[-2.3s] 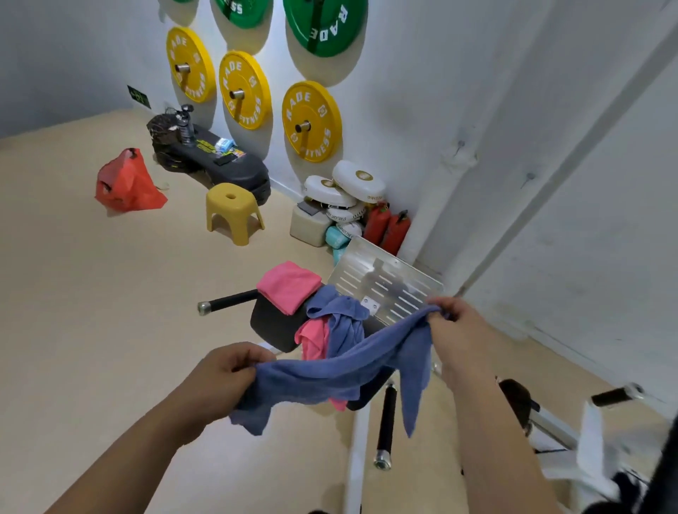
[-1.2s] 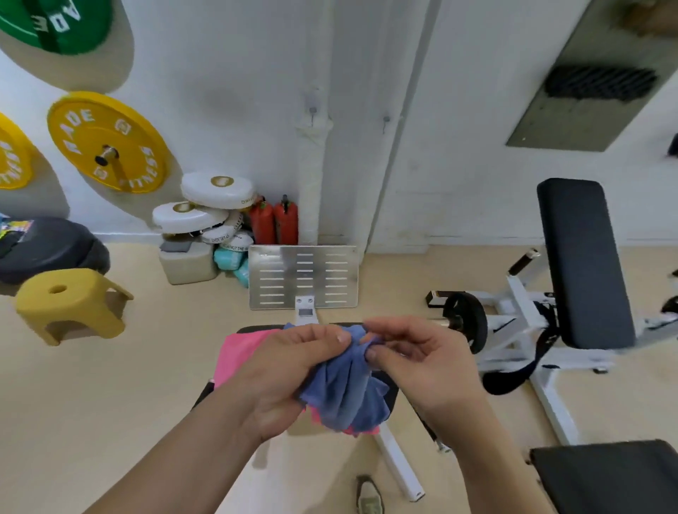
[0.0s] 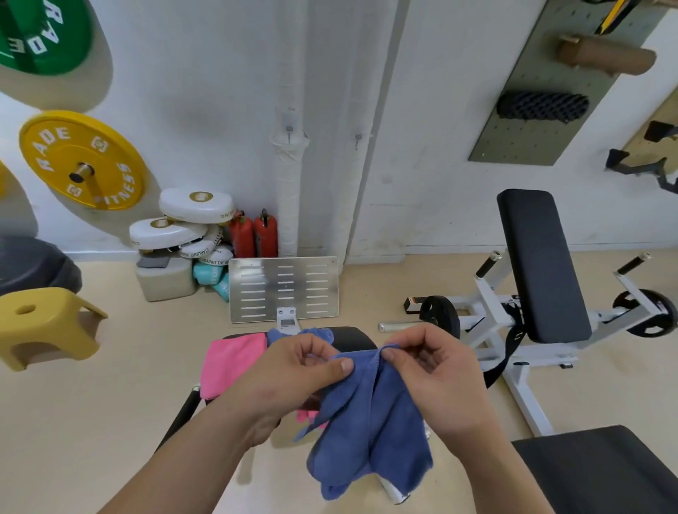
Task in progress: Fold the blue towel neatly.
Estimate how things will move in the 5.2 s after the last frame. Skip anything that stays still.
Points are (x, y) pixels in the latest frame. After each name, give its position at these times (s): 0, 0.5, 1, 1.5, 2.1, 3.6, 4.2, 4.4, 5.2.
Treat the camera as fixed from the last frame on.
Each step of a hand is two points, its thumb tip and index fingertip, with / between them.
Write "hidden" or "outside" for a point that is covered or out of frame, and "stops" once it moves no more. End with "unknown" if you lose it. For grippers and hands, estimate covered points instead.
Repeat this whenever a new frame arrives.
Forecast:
blue towel: (369, 422) (364, 387) (358, 431) (376, 397) (387, 377) (425, 390) (454, 360) (459, 351) (437, 361)
left hand: (355, 367)/(341, 374) (351, 343)/(357, 347) (366, 351)/(385, 348) (356, 375)/(373, 374) (332, 379)/(354, 377) (370, 416)/(333, 413) (396, 337)/(394, 342) (396, 340)/(402, 337) (351, 321)/(356, 325)
right hand: (387, 354)/(388, 351) (404, 360)/(401, 357) (386, 360)/(395, 354) (381, 365)/(383, 361) (426, 309)/(429, 308) (490, 313)/(490, 311) (542, 324)/(542, 325) (543, 312)/(545, 314) (512, 311)/(513, 314)

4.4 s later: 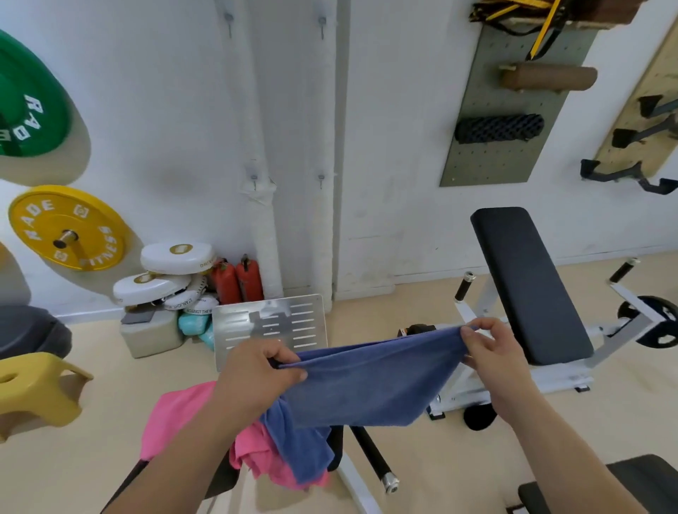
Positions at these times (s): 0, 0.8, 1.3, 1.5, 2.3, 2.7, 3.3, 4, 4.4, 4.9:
blue towel: (371, 382) (351, 395) (374, 436) (378, 445) (381, 425) (394, 400) (419, 394) (383, 400) (307, 376) (228, 335)
left hand: (301, 376)/(302, 372) (256, 359)/(264, 364) (365, 386)/(385, 391) (366, 389)/(389, 388) (367, 398)/(368, 379) (358, 449)/(357, 447) (376, 431)/(370, 443) (349, 483)/(335, 491) (285, 424)/(264, 394) (192, 402)/(193, 397)
right hand: (465, 330)/(466, 332) (433, 332)/(434, 336) (373, 383)/(375, 384) (374, 389)/(376, 390) (379, 351)/(382, 364) (414, 336)/(413, 349) (436, 321)/(430, 329) (401, 327)/(394, 333) (312, 317)/(300, 328) (261, 253)/(255, 258)

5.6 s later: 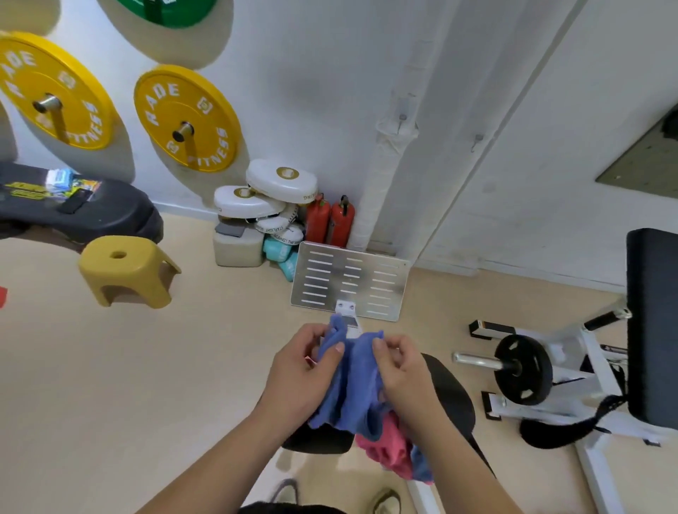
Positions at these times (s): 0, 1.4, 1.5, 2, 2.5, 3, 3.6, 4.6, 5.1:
blue towel: (352, 382) (357, 391) (357, 390) (361, 393) (337, 397) (325, 384) (321, 376) stops
blue towel: (422, 464) (422, 464) (422, 464) (422, 464) (422, 464) (422, 464) (422, 464) (411, 385) (460, 391)
left hand: (338, 345)/(338, 337) (357, 350)/(368, 349) (354, 349)/(366, 347) (365, 369)/(378, 364) (330, 372)/(325, 372) (307, 374)/(309, 364) (311, 387)/(314, 358) (356, 403)/(358, 390) (438, 408)/(440, 407)
right hand: (373, 343)/(373, 350) (362, 385)/(366, 377) (371, 379)/(371, 375) (366, 365)/(367, 362) (373, 359)/(355, 355) (344, 382)/(356, 354) (327, 388)/(335, 357) (440, 396)/(430, 389) (500, 388)/(489, 378)

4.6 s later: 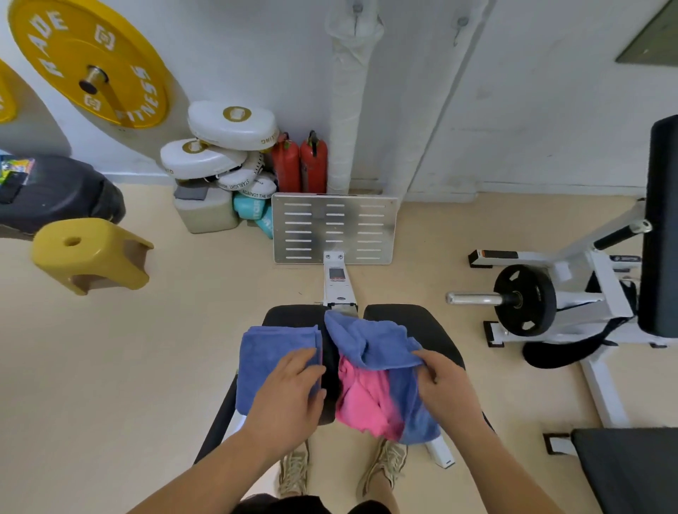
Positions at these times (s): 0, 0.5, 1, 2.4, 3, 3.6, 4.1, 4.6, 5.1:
blue towel: (387, 358) (445, 378) (433, 376) outside outside hidden hidden hidden hidden
crumpled pink towel: (367, 399) (367, 399) (356, 360) (444, 407) (424, 411) stops
left hand: (319, 393)/(323, 376) (414, 390)/(416, 388) (386, 412)/(372, 359) (504, 354)/(503, 350) (652, 428)/(663, 447) outside outside outside outside
right hand: (421, 367)/(409, 360) (486, 365)/(470, 355) (478, 374)/(468, 371) (592, 356)/(585, 371) outside outside outside outside outside

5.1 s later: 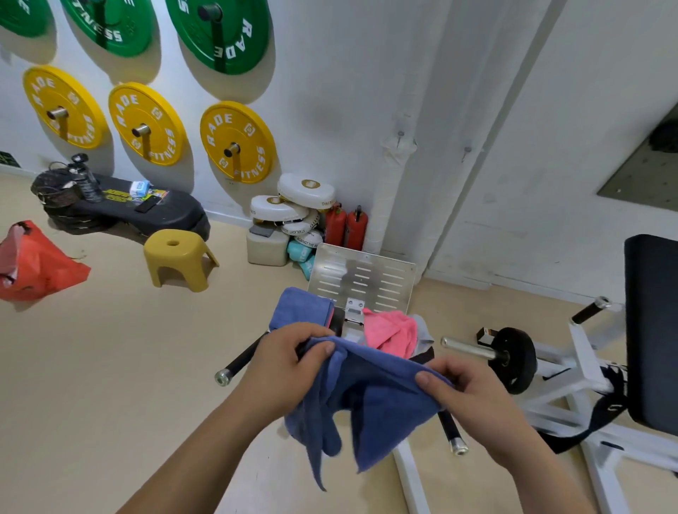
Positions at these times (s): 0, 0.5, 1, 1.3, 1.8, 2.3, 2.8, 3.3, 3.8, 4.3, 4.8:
blue towel: (360, 397) (368, 391) (352, 402) (360, 431) (359, 424) (374, 451) (395, 450) (484, 426) (575, 419) (571, 398) (543, 365)
left hand: (327, 341)/(340, 343) (293, 341)/(294, 349) (316, 338)/(311, 353) (360, 360)/(358, 370) (362, 370)/(389, 375) (365, 380)/(370, 372) (400, 412)/(400, 412) (438, 422)/(429, 424) (500, 425)/(481, 430) (500, 357)/(507, 361) (481, 338)/(457, 332)
right hand: (418, 377)/(414, 384) (429, 359)/(417, 368) (400, 366)/(398, 360) (383, 402)/(364, 362) (377, 372)/(373, 369) (382, 372)/(375, 380) (412, 371)/(410, 394) (529, 357)/(517, 371) (648, 352)/(632, 362) outside/(664, 380) (657, 330)/(636, 334)

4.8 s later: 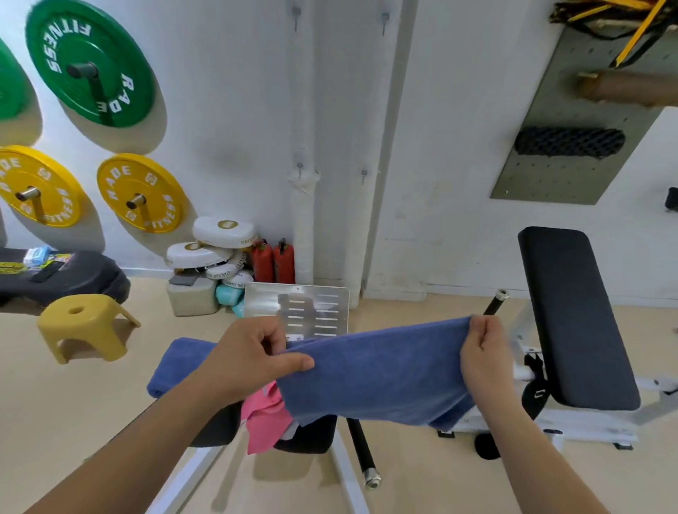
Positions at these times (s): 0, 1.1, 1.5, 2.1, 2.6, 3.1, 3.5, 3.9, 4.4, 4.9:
blue towel: (376, 376) (341, 386) (337, 415) (341, 441) (356, 419) (295, 333) (228, 313) (201, 321) (207, 317) (209, 313)
left hand: (307, 361)/(274, 361) (267, 340)/(277, 340) (323, 373)/(327, 385) (338, 404)/(350, 403) (346, 366)/(361, 358) (241, 346)/(235, 347) (176, 301)/(165, 307) (158, 291)/(157, 302) (214, 292)/(217, 284) (213, 286)/(223, 291)
right hand: (479, 317)/(467, 325) (435, 330)/(431, 335) (354, 371)/(355, 375) (356, 416)/(332, 404) (362, 357)/(362, 366) (346, 274)/(349, 293) (292, 292)/(287, 302) (264, 286)/(266, 306) (218, 296)/(219, 305) (222, 296)/(213, 299)

